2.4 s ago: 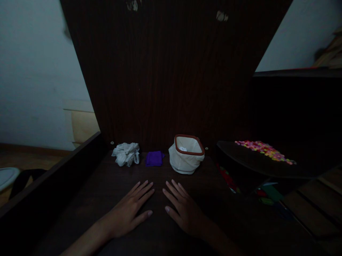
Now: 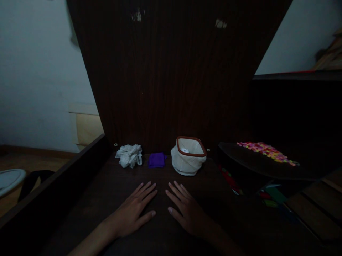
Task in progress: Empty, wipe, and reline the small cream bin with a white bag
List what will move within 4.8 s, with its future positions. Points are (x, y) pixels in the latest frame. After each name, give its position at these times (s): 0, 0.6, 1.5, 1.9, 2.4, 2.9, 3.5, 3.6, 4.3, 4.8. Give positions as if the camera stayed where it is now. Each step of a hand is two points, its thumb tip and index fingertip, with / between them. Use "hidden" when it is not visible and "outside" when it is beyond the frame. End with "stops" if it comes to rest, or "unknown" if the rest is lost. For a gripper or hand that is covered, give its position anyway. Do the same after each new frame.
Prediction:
small cream bin: (189, 157) (189, 157) (187, 158) (187, 158) (187, 160) (172, 184) (158, 199) stops
brown bin rim ring: (191, 146) (191, 146) (190, 146) (190, 146) (191, 147) (176, 169) (159, 189) stops
white liner bag with paper waste: (189, 156) (189, 156) (186, 156) (186, 156) (186, 159) (171, 182) (158, 195) stops
left hand: (154, 214)/(160, 192) (154, 214)/(159, 192) (154, 214)/(160, 191) (155, 214)/(160, 191) (155, 213)/(159, 191) (155, 219)/(145, 173) (158, 235)/(155, 183) (158, 231)/(153, 181) (156, 227)/(148, 174) (156, 230)/(149, 176)
right hand: (169, 209)/(164, 193) (188, 162)/(183, 156) (190, 157)/(187, 157) (191, 156)/(188, 157) (193, 161)/(189, 163) (179, 188)/(173, 194) (162, 219)/(153, 221) (162, 220)/(154, 221) (166, 219)/(157, 160) (173, 232)/(159, 159)

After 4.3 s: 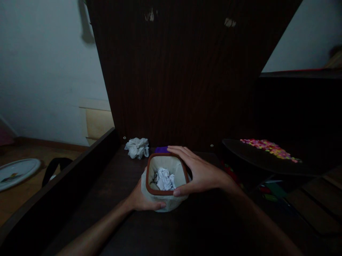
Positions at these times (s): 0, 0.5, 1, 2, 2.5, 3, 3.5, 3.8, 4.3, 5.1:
brown bin rim ring: (167, 174) (167, 173) (167, 173) (167, 174) (167, 173) (167, 173) (171, 161) (196, 154) (215, 183) (209, 193)
left hand: (164, 207)/(155, 164) (164, 209)/(157, 166) (164, 207)/(159, 168) (164, 207)/(157, 166) (163, 206)/(156, 166) (163, 206)/(159, 168) (164, 208)/(162, 170) (164, 207)/(158, 164) (165, 208)/(163, 170) (157, 217)/(158, 163)
right hand: (174, 198)/(165, 151) (179, 210)/(166, 151) (177, 205)/(172, 148) (176, 207)/(168, 147) (176, 201)/(168, 156) (175, 200)/(169, 156) (178, 186)/(175, 146) (202, 177)/(200, 139) (222, 205)/(214, 169) (216, 213)/(204, 171)

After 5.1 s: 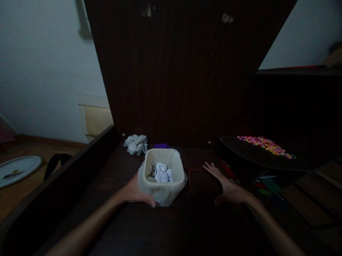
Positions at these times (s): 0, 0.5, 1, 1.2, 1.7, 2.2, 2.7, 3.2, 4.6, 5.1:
white liner bag with paper waste: (162, 176) (161, 178) (159, 177) (159, 177) (160, 172) (162, 170) (162, 156) (161, 153) (164, 150) (164, 151)
left hand: (154, 208)/(156, 159) (143, 191)/(143, 160) (140, 179)/(145, 181) (141, 181)/(145, 186) (139, 183)/(140, 175) (141, 183)/(130, 159) (134, 153)/(132, 141) (136, 125)/(137, 134) unknown
right hand: (211, 206)/(201, 167) (184, 198)/(180, 188) (178, 193)/(176, 190) (177, 198)/(175, 195) (181, 197)/(180, 180) (186, 193)/(192, 169) (192, 165)/(197, 149) (189, 139)/(189, 133) (183, 133)/(180, 129) (182, 122)/(173, 129)

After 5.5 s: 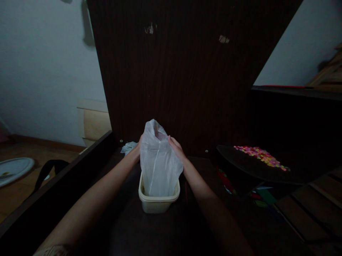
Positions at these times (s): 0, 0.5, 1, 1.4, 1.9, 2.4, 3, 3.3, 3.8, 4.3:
white liner bag with paper waste: (160, 159) (167, 157) (166, 158) (165, 161) (163, 167) (164, 163) (167, 161) (166, 161) (161, 154) (163, 157)
right hand: (167, 136)/(163, 139) (181, 124)/(183, 126) (185, 121)/(186, 118) (193, 148)/(189, 163) (176, 144)/(171, 146) (179, 143)/(180, 144) (182, 139)/(180, 140) (182, 139)/(181, 140) (177, 142)/(178, 142) (159, 138)/(162, 133)

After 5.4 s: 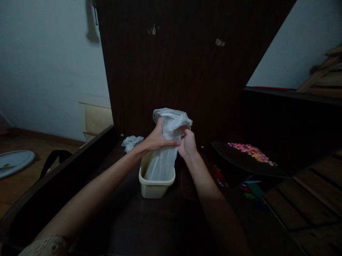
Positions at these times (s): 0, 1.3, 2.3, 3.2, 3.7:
white liner bag with paper waste: (167, 144) (170, 148) (171, 154) (169, 151) (168, 153)
left hand: (180, 144)/(172, 117) (179, 159)/(177, 138) (178, 158)/(168, 164) (171, 151)/(172, 152) (175, 154)/(177, 148)
right hand: (179, 125)/(178, 124) (175, 124)/(177, 126) (215, 122)/(218, 136) (206, 138)/(213, 135) (176, 155)/(162, 135)

